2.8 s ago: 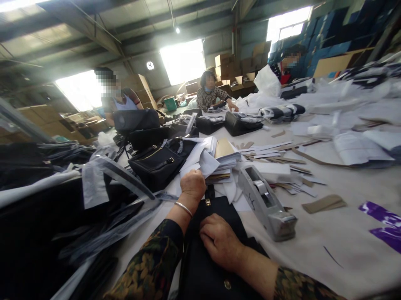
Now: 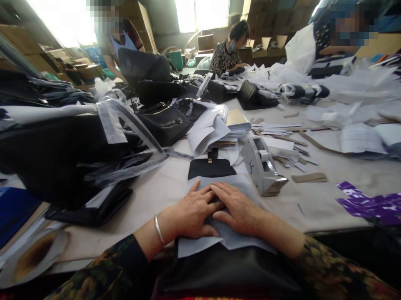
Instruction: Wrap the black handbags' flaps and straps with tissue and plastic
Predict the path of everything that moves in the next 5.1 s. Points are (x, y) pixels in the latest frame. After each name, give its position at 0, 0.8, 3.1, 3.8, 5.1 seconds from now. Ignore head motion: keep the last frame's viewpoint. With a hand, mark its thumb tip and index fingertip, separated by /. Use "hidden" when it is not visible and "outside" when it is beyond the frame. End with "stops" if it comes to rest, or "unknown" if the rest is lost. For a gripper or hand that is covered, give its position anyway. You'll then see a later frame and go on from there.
left hand: (220, 239)/(230, 206) (248, 232)/(235, 192) (225, 237)/(227, 199) (225, 234)/(226, 200) (220, 230)/(223, 199)

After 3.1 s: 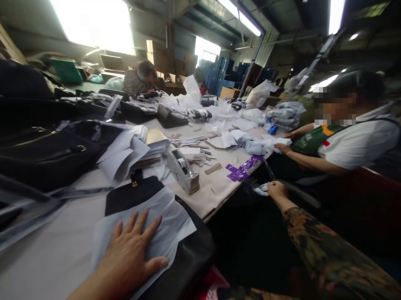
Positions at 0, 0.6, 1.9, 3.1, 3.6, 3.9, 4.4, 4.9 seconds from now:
rolled white foam strip: (262, 190) (258, 186) hidden (122, 215) (122, 211) (106, 199) (125, 217) (126, 219)
left hand: (162, 257)/(159, 218) (161, 254)/(158, 219) (158, 254)/(156, 220) (167, 274)/(159, 223) (168, 274)/(159, 222) (168, 273)/(160, 222) (168, 271)/(159, 220) (163, 242)/(149, 214)
right hand: (268, 180)/(270, 182) (260, 175)/(259, 177) unknown

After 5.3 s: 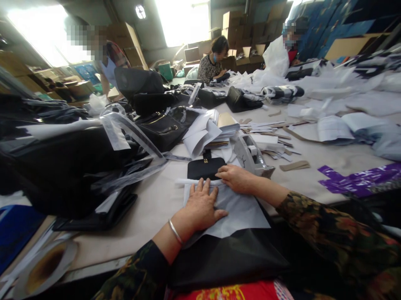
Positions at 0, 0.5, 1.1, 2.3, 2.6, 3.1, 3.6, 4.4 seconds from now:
black handbag with gold clasp: (221, 229) (221, 229) (221, 229) (222, 225) (221, 228) (219, 233) (221, 237) (224, 240)
rolled white foam strip: (202, 182) (203, 183) (200, 184) (205, 184) (207, 184) (182, 183) (178, 186) (175, 193)
left hand: (229, 214)/(218, 187) (223, 210)/(217, 188) (221, 208)/(212, 181) unknown
right hand: (220, 182)/(214, 180) (216, 199)/(210, 186) (212, 184)/(214, 185) (204, 162)/(211, 158) (206, 158)/(210, 158) (217, 186)/(211, 186) (222, 198)/(212, 198) (221, 205)/(216, 202)

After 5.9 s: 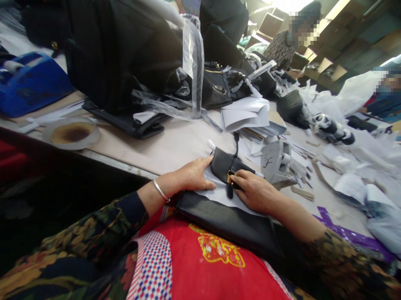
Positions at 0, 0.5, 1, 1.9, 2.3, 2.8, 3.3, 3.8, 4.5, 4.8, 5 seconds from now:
right hand: (235, 189)/(229, 183) (229, 190)/(228, 177) (237, 179)/(232, 181) (238, 186)/(230, 181) (230, 187)/(229, 182) (238, 177)/(233, 178) (236, 178)/(230, 179) (233, 185)/(228, 182) (236, 180)/(228, 178) stops

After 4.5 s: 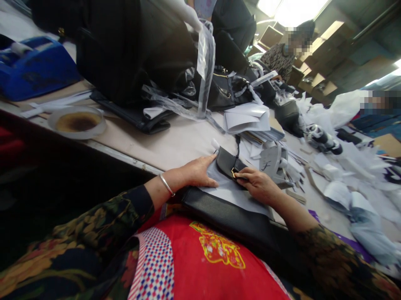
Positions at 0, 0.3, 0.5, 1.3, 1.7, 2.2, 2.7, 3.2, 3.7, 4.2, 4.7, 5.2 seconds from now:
left hand: (217, 186)/(217, 155) (216, 186)/(217, 156) (217, 186)/(217, 156) (217, 188)/(217, 156) (217, 188)/(216, 156) (216, 187)/(216, 156) (216, 187)/(217, 156) (218, 183)/(215, 156) (217, 182)/(215, 158) (217, 182)/(217, 159) (212, 159)/(205, 150) (206, 162)/(202, 155)
right hand: (238, 179)/(231, 178) (239, 179)/(232, 178) (238, 180)/(231, 179) (233, 180)/(236, 182) (234, 180)/(234, 182) (233, 181)/(234, 184) (230, 182)/(232, 184) (238, 180)/(234, 178) (240, 179)/(234, 179) (234, 184)/(231, 183) (241, 187)/(235, 178) (239, 179)/(235, 173)

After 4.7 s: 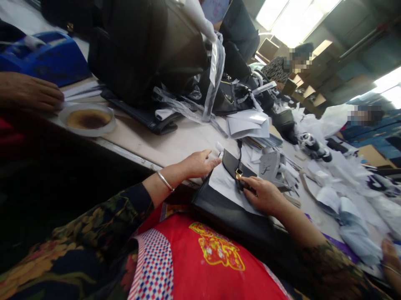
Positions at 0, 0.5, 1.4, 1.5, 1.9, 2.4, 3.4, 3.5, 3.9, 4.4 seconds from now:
black handbag with gold clasp: (234, 204) (234, 204) (234, 204) (234, 204) (233, 204) (234, 204) (234, 198) stops
left hand: (220, 161)/(212, 152) (215, 164)/(209, 157) (215, 168)/(210, 159) (215, 168)/(210, 159) (215, 169)/(212, 161) (214, 169)/(211, 160) (221, 156)/(212, 151) (221, 150)/(212, 147) (220, 147)/(227, 141) unknown
right hand: (246, 190)/(239, 181) (246, 181)/(242, 175) (247, 180)/(243, 180) (246, 180)/(241, 179) (238, 183)/(233, 180) (242, 188)/(239, 180) (275, 194)/(268, 191) (274, 193)/(268, 190) (264, 184)/(260, 176) (259, 177)/(255, 175)

